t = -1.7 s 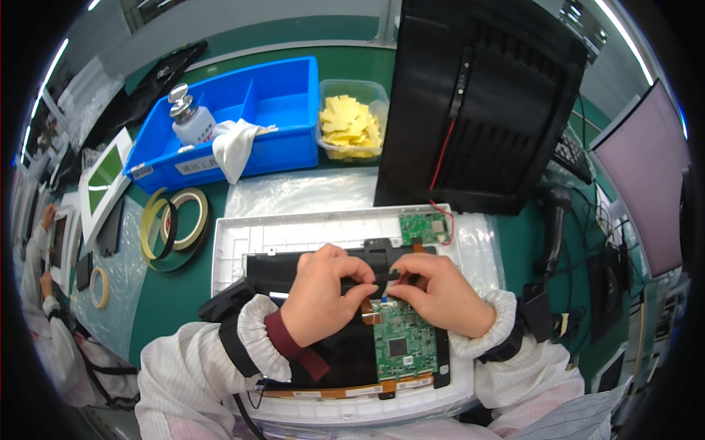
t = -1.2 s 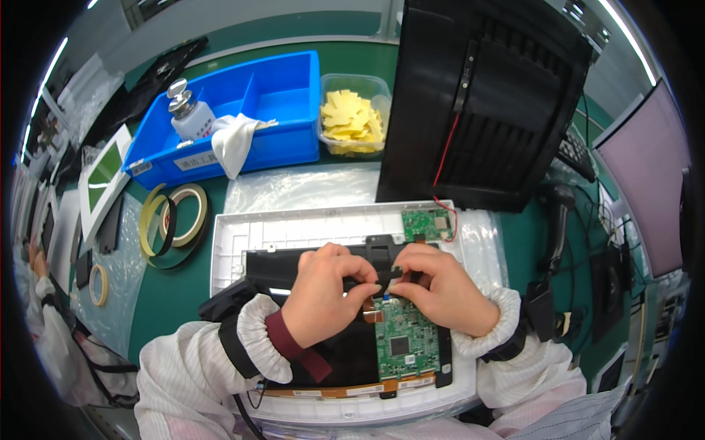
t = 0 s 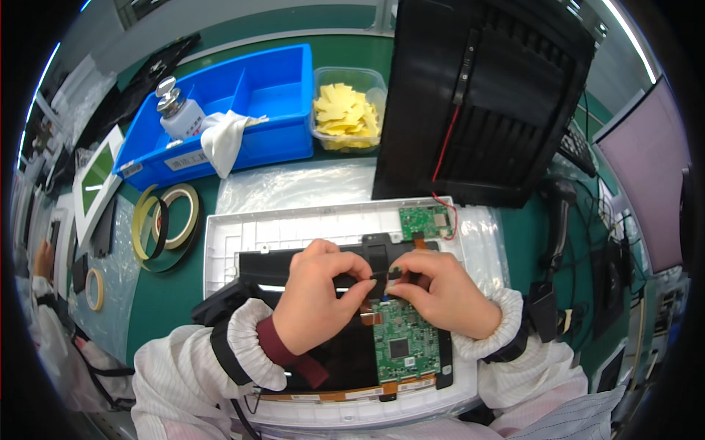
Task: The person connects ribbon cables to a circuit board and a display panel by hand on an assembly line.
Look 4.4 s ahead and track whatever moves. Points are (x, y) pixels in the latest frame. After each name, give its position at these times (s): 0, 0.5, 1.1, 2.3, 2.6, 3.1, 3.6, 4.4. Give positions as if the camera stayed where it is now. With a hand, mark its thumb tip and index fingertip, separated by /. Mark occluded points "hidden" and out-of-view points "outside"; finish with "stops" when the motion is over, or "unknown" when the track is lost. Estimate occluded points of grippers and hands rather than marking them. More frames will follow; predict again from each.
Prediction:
left hand: (368, 287)/(365, 281) (368, 287)/(364, 279) (368, 285)/(365, 279) (372, 295)/(368, 291) (370, 296)/(367, 290) (369, 298)/(368, 292) (370, 304)/(371, 298) (371, 290)/(370, 280)

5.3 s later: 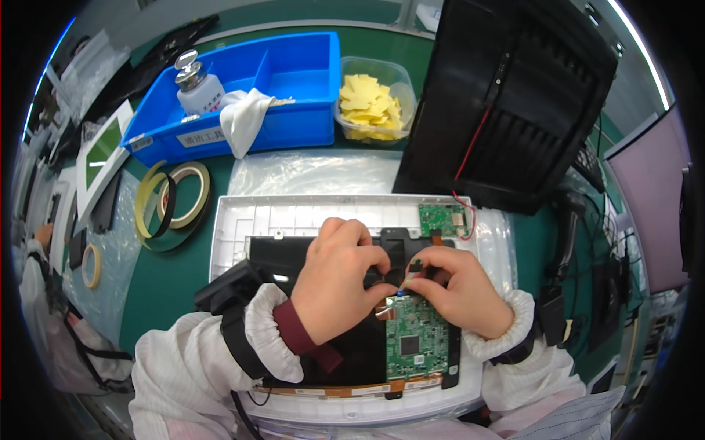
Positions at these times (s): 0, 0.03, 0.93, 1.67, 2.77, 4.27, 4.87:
small white ribbon cable with blue tip: (408, 279) (407, 279) (407, 278) (403, 283) (408, 285) (396, 255) hidden
left hand: (383, 293)/(379, 275) (383, 293)/(380, 275) (379, 261)/(374, 236) (344, 306)/(387, 290) (359, 299)/(389, 297) (331, 313)/(356, 307) (405, 240)/(409, 237)
right hand: (407, 286)/(413, 277) (407, 287)/(413, 277) (407, 285)/(415, 278) (408, 289)/(413, 281) (411, 289)/(411, 263) (398, 251)/(407, 232) (397, 250)/(399, 238)

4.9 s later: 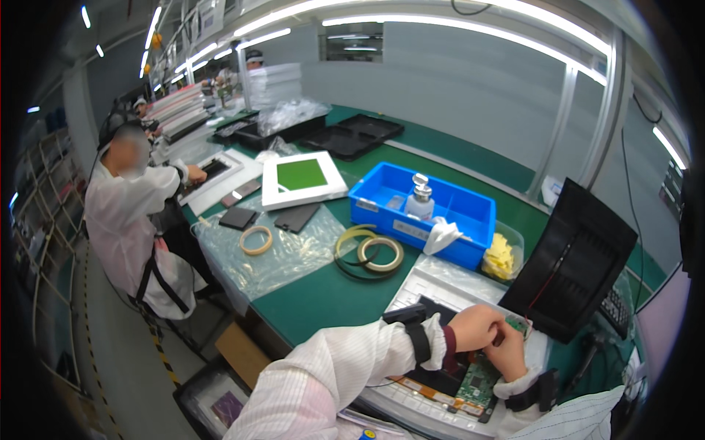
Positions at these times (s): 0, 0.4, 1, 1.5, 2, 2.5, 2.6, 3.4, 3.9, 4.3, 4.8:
left hand: (495, 328)/(496, 328) (495, 330)/(491, 326) (490, 336)/(488, 335) (484, 338)/(483, 335) stops

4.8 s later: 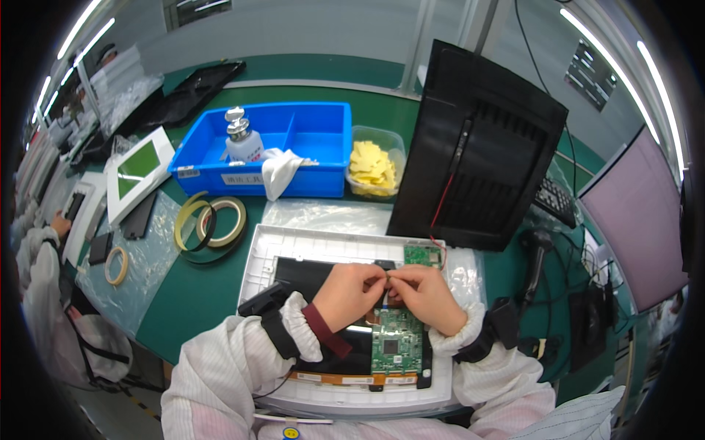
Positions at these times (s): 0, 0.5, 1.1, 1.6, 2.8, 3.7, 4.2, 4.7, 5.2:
left hand: (382, 282)/(382, 281) (371, 272)/(371, 268) (368, 267)/(368, 263) (372, 271)/(370, 268) (369, 271)/(367, 268) (348, 176)/(343, 180) (349, 169)/(350, 170) (241, 177)/(239, 172) (212, 231)/(208, 223)

